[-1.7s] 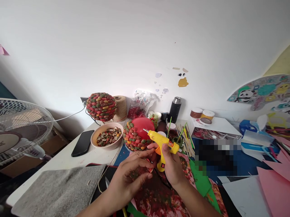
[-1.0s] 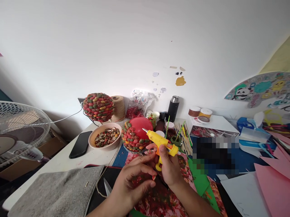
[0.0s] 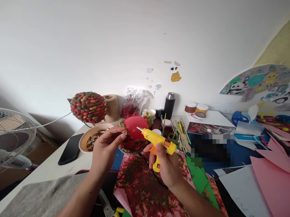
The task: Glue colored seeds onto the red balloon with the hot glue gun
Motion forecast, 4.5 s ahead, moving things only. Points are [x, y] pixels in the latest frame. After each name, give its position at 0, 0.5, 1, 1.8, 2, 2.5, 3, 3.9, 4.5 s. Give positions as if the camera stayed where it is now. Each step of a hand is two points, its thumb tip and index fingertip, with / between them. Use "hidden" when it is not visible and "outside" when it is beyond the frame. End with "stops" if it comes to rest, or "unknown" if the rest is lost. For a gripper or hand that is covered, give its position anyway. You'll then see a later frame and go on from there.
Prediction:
yellow hot glue gun: [158, 142] [150, 147] stops
small colored seed shell: [125, 132] [126, 136] [127, 138] stops
left hand: [126, 134]/[123, 130] [126, 138]/[125, 134] [128, 139]/[126, 136] stops
right hand: [157, 142]/[144, 153] [147, 150]/[143, 168] [146, 149]/[143, 167] [145, 149]/[145, 167] [145, 149]/[146, 167] [146, 148]/[146, 166] [144, 150]/[145, 166] stops

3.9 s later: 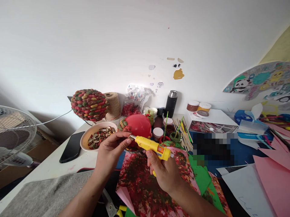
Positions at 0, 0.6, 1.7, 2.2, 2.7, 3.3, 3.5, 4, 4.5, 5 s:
left hand: [131, 138]/[130, 135] [132, 138]/[130, 135] [130, 138]/[128, 135] [130, 138]/[128, 136] [130, 139]/[128, 136] [129, 138]/[127, 135] [128, 138]/[126, 135] [128, 138]/[126, 135] [127, 137]/[125, 135] [126, 137]/[124, 134]
right hand: [148, 149]/[148, 165] [147, 150]/[149, 166] [147, 147]/[150, 165] [147, 148]/[150, 165] [147, 147]/[150, 165] [146, 148]/[148, 164] [146, 148]/[149, 165] [146, 148]/[146, 162] [144, 148]/[149, 166] [142, 151]/[148, 168]

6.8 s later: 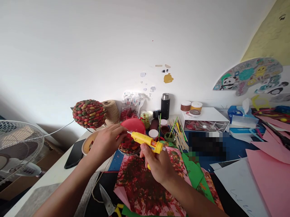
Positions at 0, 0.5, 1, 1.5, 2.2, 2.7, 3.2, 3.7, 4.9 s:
yellow hot glue gun: [147, 142] [147, 142] [146, 142] [147, 141] [149, 139] [149, 139] [149, 139] [149, 142] [139, 155]
left hand: [125, 133]/[126, 134] [125, 133]/[125, 136] [125, 132]/[127, 133] [121, 136]/[121, 130] [126, 140]/[122, 124] [123, 137]/[122, 124] [119, 135]/[122, 122] [107, 130]/[108, 122] unknown
right hand: [141, 142]/[143, 158] [141, 143]/[143, 157] [141, 143]/[141, 157] [142, 142]/[138, 153] [144, 140]/[140, 151] [144, 140]/[140, 151] [144, 140]/[140, 153] [143, 144]/[140, 155] [132, 158]/[136, 166]

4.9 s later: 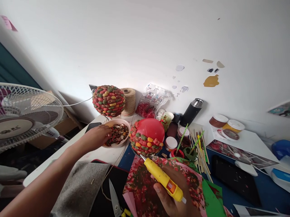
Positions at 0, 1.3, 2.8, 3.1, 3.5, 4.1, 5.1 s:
yellow hot glue gun: [162, 178] [172, 165] [166, 167] [165, 167] [181, 158] [180, 159] [179, 161]
small colored seed shell: hidden hidden [154, 175] [155, 177] [157, 185] [163, 186] [146, 157]
right hand: [155, 182]/[154, 187] [164, 167]/[158, 170] [159, 171]/[153, 172] [156, 169]/[152, 170] [181, 161]/[161, 166] [183, 161]/[159, 162] [179, 164]/[160, 167]

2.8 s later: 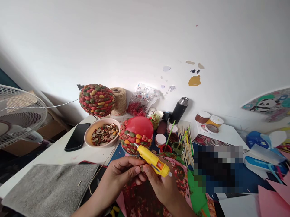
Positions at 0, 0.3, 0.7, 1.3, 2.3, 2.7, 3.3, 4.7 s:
yellow hot glue gun: [153, 160] [151, 161] [166, 151] [165, 152] [164, 154] [159, 158] [156, 161] [155, 162]
small colored seed shell: [141, 168] [141, 170] [144, 177] [149, 179] [134, 153] [132, 145] stops
left hand: [142, 167]/[145, 166] [144, 171]/[144, 168] [143, 177]/[146, 174] [148, 179]/[154, 177] [133, 153]/[133, 150] [133, 146]/[131, 143] stops
right hand: [145, 164]/[141, 166] [143, 163]/[139, 165] [165, 153]/[149, 161] [167, 153]/[147, 157] [164, 156]/[148, 162] [155, 162]/[144, 166] [152, 165]/[149, 179] [149, 164]/[149, 179]

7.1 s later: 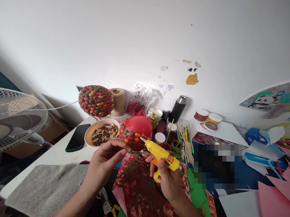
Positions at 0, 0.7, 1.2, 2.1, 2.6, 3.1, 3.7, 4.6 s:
yellow hot glue gun: [161, 155] [154, 159] [153, 159] stops
right hand: [158, 158]/[145, 163] [150, 162]/[148, 175] [148, 163]/[149, 177] [147, 162]/[147, 176] [147, 161]/[147, 174] stops

